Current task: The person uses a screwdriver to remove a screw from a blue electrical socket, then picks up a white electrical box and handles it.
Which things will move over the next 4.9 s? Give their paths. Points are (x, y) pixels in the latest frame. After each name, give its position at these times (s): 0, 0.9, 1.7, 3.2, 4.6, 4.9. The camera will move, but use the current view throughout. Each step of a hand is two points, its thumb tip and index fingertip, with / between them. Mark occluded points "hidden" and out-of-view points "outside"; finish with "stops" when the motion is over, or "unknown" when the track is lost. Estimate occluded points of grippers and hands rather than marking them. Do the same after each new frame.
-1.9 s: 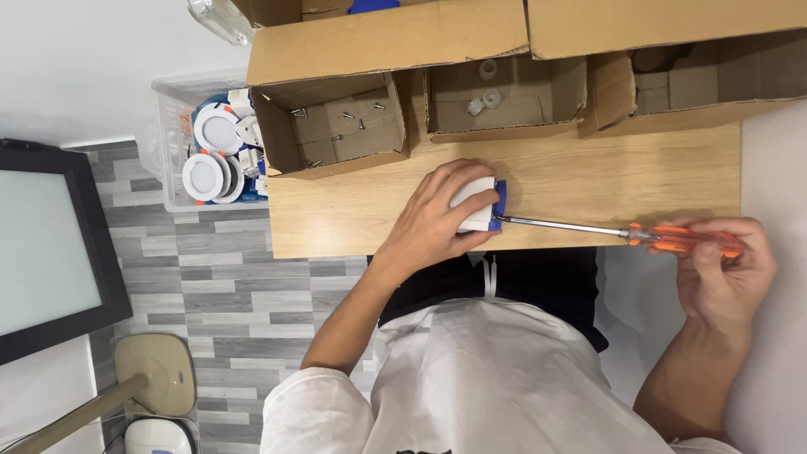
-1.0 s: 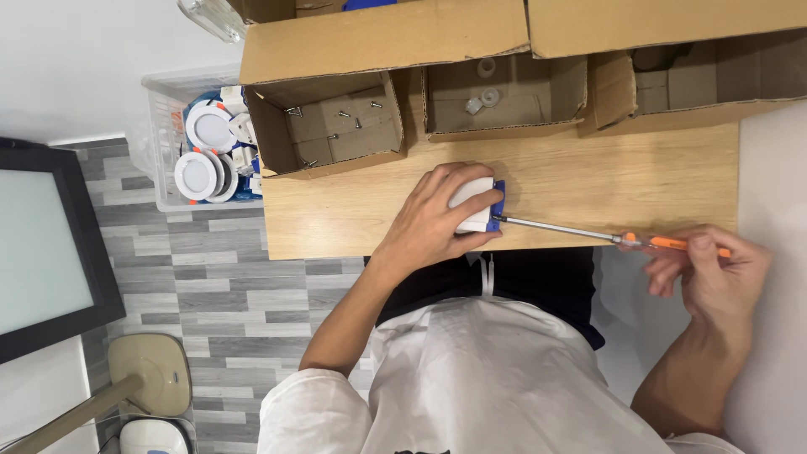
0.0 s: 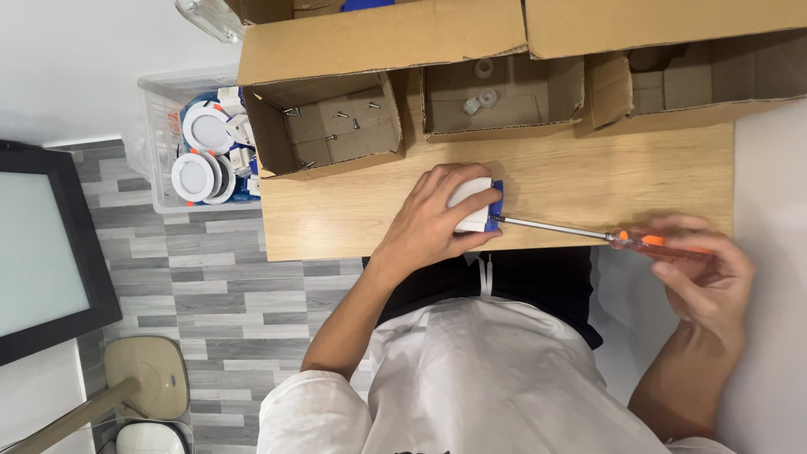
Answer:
blue electrical socket: (496, 206) (495, 206) (496, 205) (497, 224) stops
left hand: (502, 226)/(496, 195) (504, 228)/(496, 194) (505, 231)/(497, 195) (486, 236)/(498, 209) (492, 234)/(500, 207) (496, 235)/(500, 206)
right hand: (657, 267)/(669, 246) (663, 227)/(643, 243) (661, 229)/(652, 233) (662, 256)/(665, 248) (660, 245)/(656, 243) (646, 265)/(670, 253)

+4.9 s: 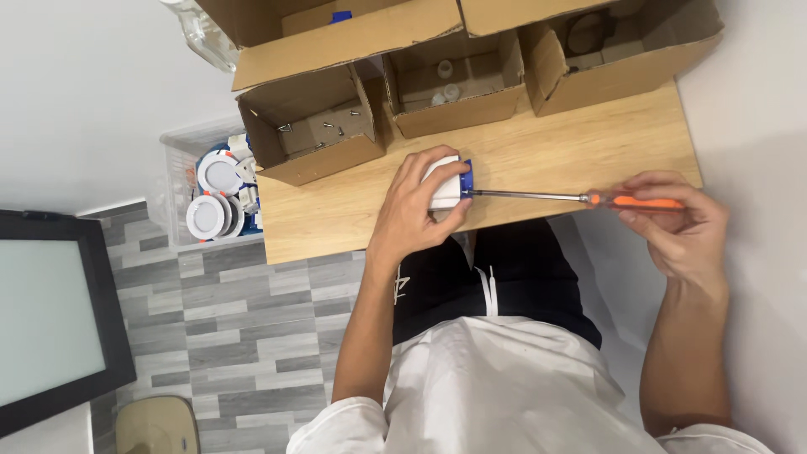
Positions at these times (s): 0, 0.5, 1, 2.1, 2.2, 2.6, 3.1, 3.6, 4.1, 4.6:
orange-handled screwdriver: (583, 198) (578, 205) (586, 209) (600, 208) (601, 207) (607, 197) (596, 212) (596, 222) (593, 224) (590, 227)
white electrical box: (443, 182) (443, 186) (444, 189) (437, 189) (437, 189) (441, 185) (440, 205) (442, 214) stops
blue electrical socket: (467, 180) (468, 183) (467, 187) (466, 191) (466, 191) (465, 181) (464, 200) (464, 211) stops
left hand: (468, 198)/(466, 168) (468, 200)/(466, 170) (469, 205)/(470, 177) (360, 128)/(343, 117) (406, 157)/(393, 145) (477, 201)/(458, 160) (480, 225)/(459, 193) (477, 228)/(463, 214) (477, 229)/(467, 209) (473, 226)/(471, 209)
right hand: (623, 218)/(640, 200) (622, 213)/(621, 204) (632, 229)/(647, 218) (653, 229)/(670, 221) (654, 227)/(671, 217) (668, 209)/(674, 196) (664, 218)/(665, 207) (661, 223)/(666, 213) (656, 216)/(645, 212) (636, 235)/(640, 218)

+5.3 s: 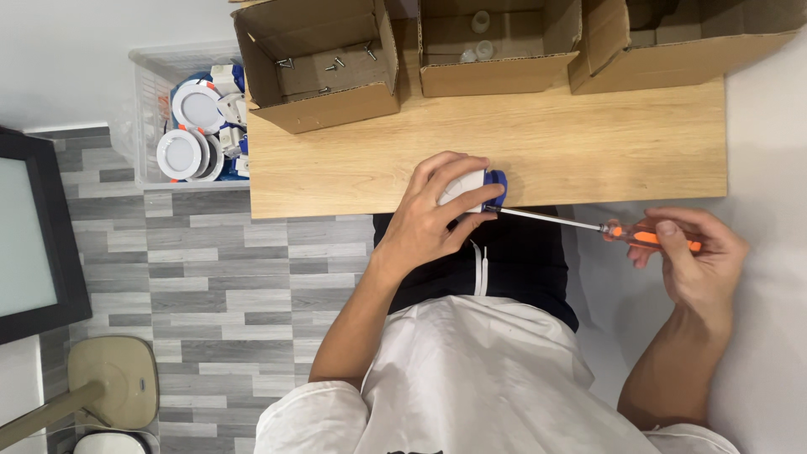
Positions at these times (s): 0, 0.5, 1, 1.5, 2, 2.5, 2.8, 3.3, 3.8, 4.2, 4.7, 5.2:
orange-handled screwdriver: (600, 228) (605, 221) (609, 213) (612, 198) (609, 195) stops
white electrical box: (464, 190) (464, 191) (468, 184) (476, 167) (472, 162) stops
blue electrical socket: (494, 189) (495, 190) (500, 184) (509, 169) (508, 164) (502, 162) stops
left hand: (495, 208)/(499, 190) (495, 207)/(501, 191) (501, 206)/(505, 182) (510, 192)/(516, 166) (507, 185)/(512, 160) (498, 182)/(505, 164) (497, 180)/(503, 164) (489, 180)/(501, 161) (485, 180)/(503, 159) (483, 180)/(502, 160) (485, 180)/(504, 160) (490, 180)/(506, 159)
right hand: (660, 222)/(652, 216) (671, 245)/(667, 219) (663, 231)/(680, 213) (667, 205)/(667, 189) (671, 180)/(647, 187) (655, 208)/(669, 186) (664, 185)/(656, 186) (675, 185)/(654, 178) (652, 207)/(669, 191) (662, 182)/(656, 184) (669, 194)/(655, 179) (649, 212)/(670, 192)

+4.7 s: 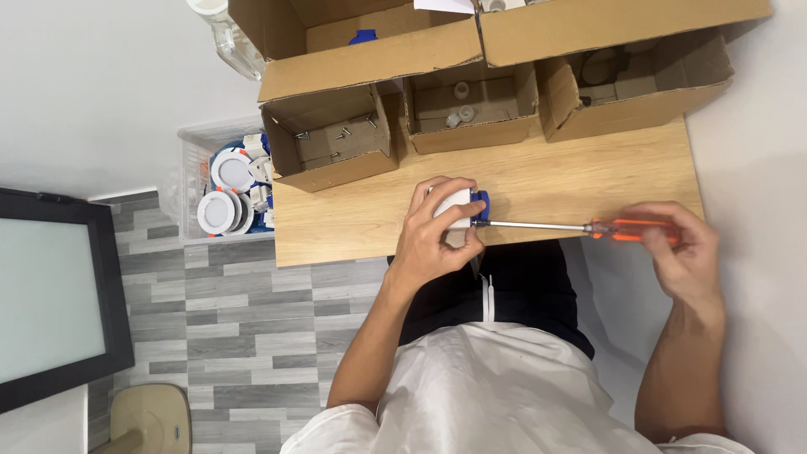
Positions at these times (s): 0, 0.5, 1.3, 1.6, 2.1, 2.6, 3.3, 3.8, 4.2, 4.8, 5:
orange-handled screwdriver: (585, 227) (588, 225) (599, 236) (607, 233) (615, 220) (610, 208) (597, 218) (592, 221) (590, 221) stops
left hand: (470, 224)/(482, 207) (475, 224)/(484, 207) (483, 224)/(482, 207) (475, 216)/(474, 218) (347, 126)/(342, 117) (485, 223)/(465, 177) (484, 225)/(470, 202) (482, 224)/(475, 202) (480, 221)/(477, 204) stops
right hand: (643, 225)/(630, 213) (630, 242)/(644, 224) (656, 238)/(650, 232) (669, 238)/(661, 231) (680, 232)/(671, 223) (678, 228)/(681, 212) (673, 220)/(669, 214) (660, 221)/(658, 217) (658, 218)/(651, 217) (654, 213)/(645, 216) (656, 212)/(641, 220)

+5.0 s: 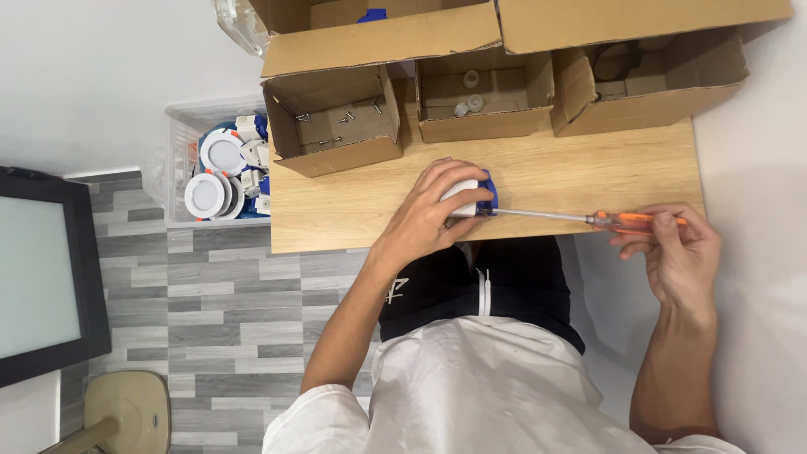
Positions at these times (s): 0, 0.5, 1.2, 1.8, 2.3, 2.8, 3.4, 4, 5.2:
orange-handled screwdriver: (589, 219) (588, 223) (588, 226) (587, 227) (586, 228) (586, 228) (586, 227) (587, 229) (599, 235)
right hand: (660, 211)/(644, 219) (640, 241)/(647, 231) (636, 242)/(642, 224) (635, 229)/(632, 225) (633, 242)/(632, 217) (633, 247)/(640, 238) (635, 232)/(632, 225) (639, 221)/(626, 230) (643, 249)/(641, 244)

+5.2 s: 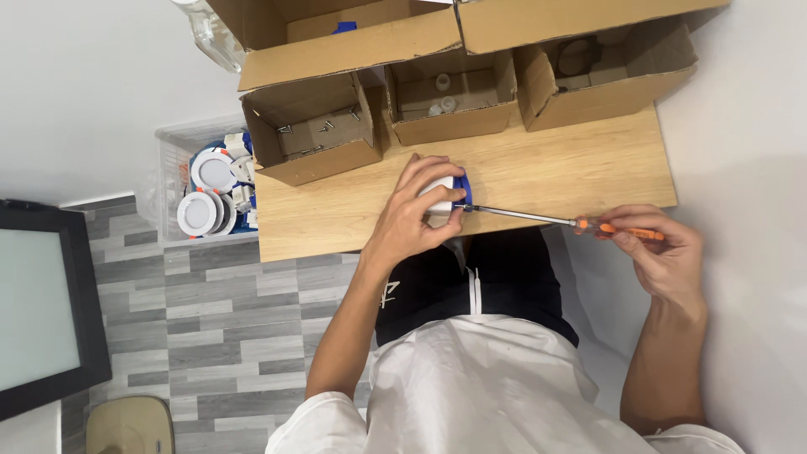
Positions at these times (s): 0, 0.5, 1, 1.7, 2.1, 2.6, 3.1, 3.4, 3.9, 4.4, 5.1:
orange-handled screwdriver: (570, 222) (585, 213) (580, 191) (544, 174) (535, 178) (524, 185) stops
white electrical box: (436, 195) (434, 193) (434, 193) (448, 201) (473, 227) (489, 258) (489, 258) (489, 258) (489, 258) (489, 258) hidden
blue electrical socket: (463, 190) (461, 192) (461, 192) (461, 186) (454, 191) (469, 190) (550, 263) (562, 286) (565, 297) (562, 273) (519, 175)
left hand: (462, 208)/(460, 202) (449, 196)/(446, 188) (338, 115)/(321, 126) (472, 217)/(480, 170) (470, 220)/(475, 172) (491, 214)/(498, 183) (574, 278)/(584, 248) (587, 304)/(593, 258) (599, 320)/(593, 272) (597, 296)/(590, 234) (546, 227)/(547, 124)
right hand: (617, 234)/(614, 230) (638, 226)/(639, 217) (620, 201)/(625, 196) (564, 177)/(575, 158) (545, 179)/(551, 158) (522, 151)/(525, 135) (573, 116)/(574, 94) (598, 117)/(600, 94) (617, 118)/(618, 98) (634, 117)/(629, 95) (590, 140)/(575, 112)

